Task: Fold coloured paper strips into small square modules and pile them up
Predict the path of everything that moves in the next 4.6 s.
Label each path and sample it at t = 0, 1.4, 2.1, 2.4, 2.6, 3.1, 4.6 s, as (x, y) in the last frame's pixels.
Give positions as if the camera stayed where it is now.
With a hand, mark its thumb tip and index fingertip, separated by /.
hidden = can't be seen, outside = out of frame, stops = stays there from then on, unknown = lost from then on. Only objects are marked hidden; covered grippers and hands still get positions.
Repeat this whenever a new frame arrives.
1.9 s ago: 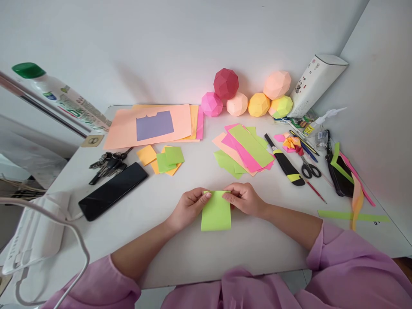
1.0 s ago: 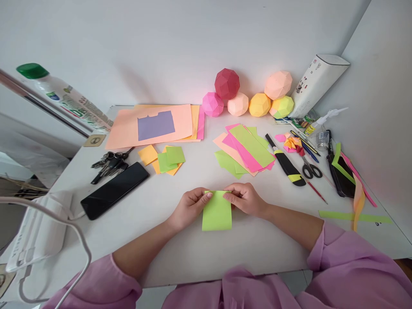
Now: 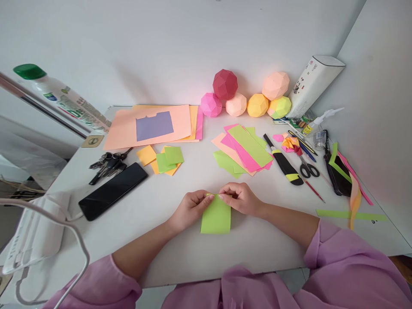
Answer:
green paper strip: (216, 215) (220, 221) (224, 198) (225, 192) (225, 191) (225, 190) (224, 186)
left hand: (214, 197)/(214, 206) (216, 199)/(214, 203) (218, 201)/(215, 208) (214, 195)/(211, 203) (214, 194)/(210, 202) (212, 194)/(207, 202) (222, 202)/(218, 208)
right hand: (221, 197)/(221, 199) (221, 200)/(220, 202) (230, 180)/(229, 183) (235, 175)/(233, 177) (234, 174)/(233, 177) (235, 174)/(233, 176) (237, 170)/(234, 172)

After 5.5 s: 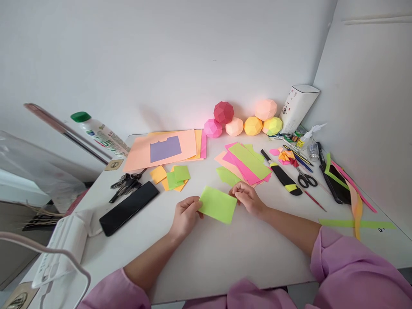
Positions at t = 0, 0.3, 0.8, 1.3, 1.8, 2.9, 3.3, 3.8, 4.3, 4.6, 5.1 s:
green paper strip: (218, 205) (227, 238) (228, 244) (223, 236) (230, 233) (212, 216) (212, 215) (216, 228) (218, 210) (213, 216) (218, 215)
left hand: (202, 203)/(203, 210) (214, 222)/(210, 230) (215, 224)/(208, 230) (211, 220)/(206, 226) (215, 217)/(215, 224) (213, 211)/(226, 201) (211, 220)/(222, 199) (213, 229)/(222, 199) (206, 197)/(227, 211) (212, 209)/(224, 203) (209, 205)/(226, 204)
right hand: (236, 193)/(235, 194) (226, 210)/(223, 209) (227, 220)/(225, 222) (225, 213)/(224, 212) (228, 212)/(231, 215) (225, 227)/(223, 229) (226, 222)/(224, 223) (225, 210)/(224, 212) (235, 219)/(227, 223) (225, 228)/(222, 233) (228, 209)/(226, 214)

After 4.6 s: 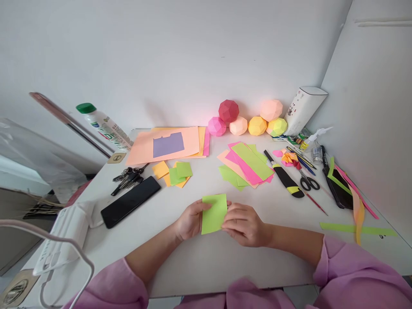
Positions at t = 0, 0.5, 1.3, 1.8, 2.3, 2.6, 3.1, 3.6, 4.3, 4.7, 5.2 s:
green paper strip: (214, 214) (219, 213) (220, 213) (221, 215) (221, 213) (221, 214) (220, 214) (220, 210) (221, 209) (220, 210) (224, 222)
left hand: (214, 207)/(226, 202) (212, 203)/(228, 202) (221, 210)/(227, 205) (220, 210)/(228, 205) (217, 207)/(227, 203) (217, 207)/(226, 204) (216, 207)/(226, 204) (217, 205)/(217, 208) (218, 204)/(221, 208) (217, 204)/(220, 209) (223, 214)/(224, 222)
right hand: (227, 227)/(224, 231) (230, 207)/(228, 212) (229, 208)/(227, 213) (229, 208)/(228, 214) (228, 206)/(230, 207) (229, 205)/(231, 207) (228, 206)/(232, 207) (229, 203)/(232, 206) (230, 202)/(234, 205) (229, 202)/(233, 205) (226, 214)/(228, 217)

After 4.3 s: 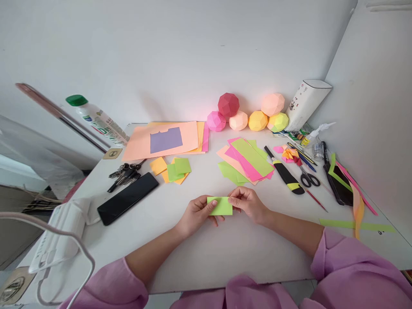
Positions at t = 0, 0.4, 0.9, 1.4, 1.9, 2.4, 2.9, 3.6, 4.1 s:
green paper strip: (220, 206) (220, 207) (224, 219) (227, 206) (226, 206) (225, 205) (225, 201) (225, 197) (220, 198)
left hand: (217, 201)/(220, 205) (217, 201)/(220, 205) (223, 211)/(224, 218) (221, 208)/(218, 213) (223, 208)/(220, 215) (226, 209)/(225, 215) (229, 210)/(228, 217) (230, 209)/(229, 216) (209, 196)/(212, 202)
right hand: (230, 199)/(233, 202) (229, 199)/(233, 202) (226, 211)/(228, 214) (230, 199)/(233, 202) (230, 198)/(233, 201) (230, 196)/(231, 200) (231, 193)/(232, 198) (232, 191)/(233, 195) (228, 203)/(228, 203)

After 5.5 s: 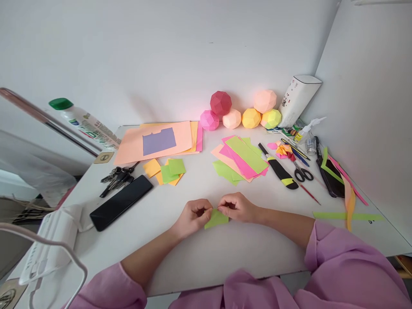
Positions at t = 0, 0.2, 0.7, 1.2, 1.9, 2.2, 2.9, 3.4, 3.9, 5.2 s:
green paper strip: (217, 219) (218, 220) (223, 206) (218, 201) (213, 193) (170, 173) stops
green paper strip: (247, 154) (247, 154) (247, 154) (247, 154) (247, 154) (247, 154) (247, 154) (201, 198) (198, 219) (217, 215)
left hand: (213, 211)/(211, 218) (214, 211)/(213, 216) (213, 210)/(217, 209) (218, 210)/(217, 212) (210, 202)/(203, 208) (181, 179)/(182, 181) (203, 190)/(206, 191) (204, 194)/(215, 187) (206, 205)/(215, 193) (213, 203)/(216, 200)
right hand: (220, 210)/(221, 213) (222, 210)/(224, 214) (228, 198)/(231, 201) (221, 211)/(219, 197) (229, 198)/(226, 184) (247, 169)/(246, 163) (255, 165)/(254, 170) (220, 208)/(227, 210) (217, 234)/(217, 234) (222, 201)/(219, 201)

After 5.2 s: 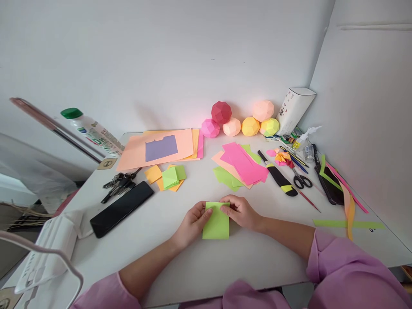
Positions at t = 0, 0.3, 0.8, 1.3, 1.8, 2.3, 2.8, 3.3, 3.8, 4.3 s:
green paper strip: (216, 221) (214, 220) (212, 221) (210, 221) (211, 218) (211, 219) (212, 221) (211, 225) (213, 228) (216, 230)
left hand: (213, 210)/(216, 207) (213, 210)/(215, 207) (212, 207)/(213, 209) (211, 207)/(215, 209) (210, 206)/(211, 211) (210, 207)/(211, 211) (211, 206)/(212, 211) (212, 207)/(213, 212) (214, 209)/(214, 214) (218, 212)/(216, 217)

